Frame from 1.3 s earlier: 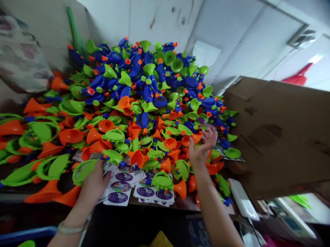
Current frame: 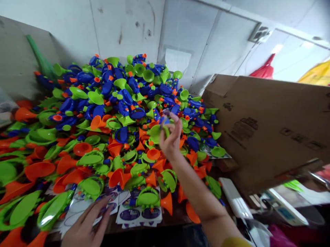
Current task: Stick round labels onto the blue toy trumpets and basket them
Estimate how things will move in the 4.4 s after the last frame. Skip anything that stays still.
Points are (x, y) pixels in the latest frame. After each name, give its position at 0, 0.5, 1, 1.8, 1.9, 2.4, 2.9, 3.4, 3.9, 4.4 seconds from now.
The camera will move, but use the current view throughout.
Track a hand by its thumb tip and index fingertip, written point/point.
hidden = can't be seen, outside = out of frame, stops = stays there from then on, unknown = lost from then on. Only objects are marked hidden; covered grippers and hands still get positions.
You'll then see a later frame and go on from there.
blue toy trumpet with green bell: (163, 128) (128, 194) (127, 205) (122, 208) (122, 208) (124, 207) (120, 207) (118, 209) (115, 209) (116, 203)
purple oval label: hidden hidden (135, 200) (133, 206) (132, 206) (134, 206) (132, 206) (131, 206) (126, 210) hidden
purple oval label: (170, 114) (182, 188) (166, 160) (166, 162) (167, 164) (168, 167) (164, 172) (162, 161) (159, 152) (112, 194)
left hand: (103, 210)/(106, 196) (132, 196)/(124, 177) unknown
right hand: (163, 129)/(179, 119) (145, 205)/(186, 177) (142, 205)/(172, 166) (139, 198)/(171, 167) (139, 199)/(171, 167) (141, 199)/(172, 167) (139, 198)/(169, 169) (141, 188)/(167, 164) (137, 184)/(166, 155) outside/(123, 192)

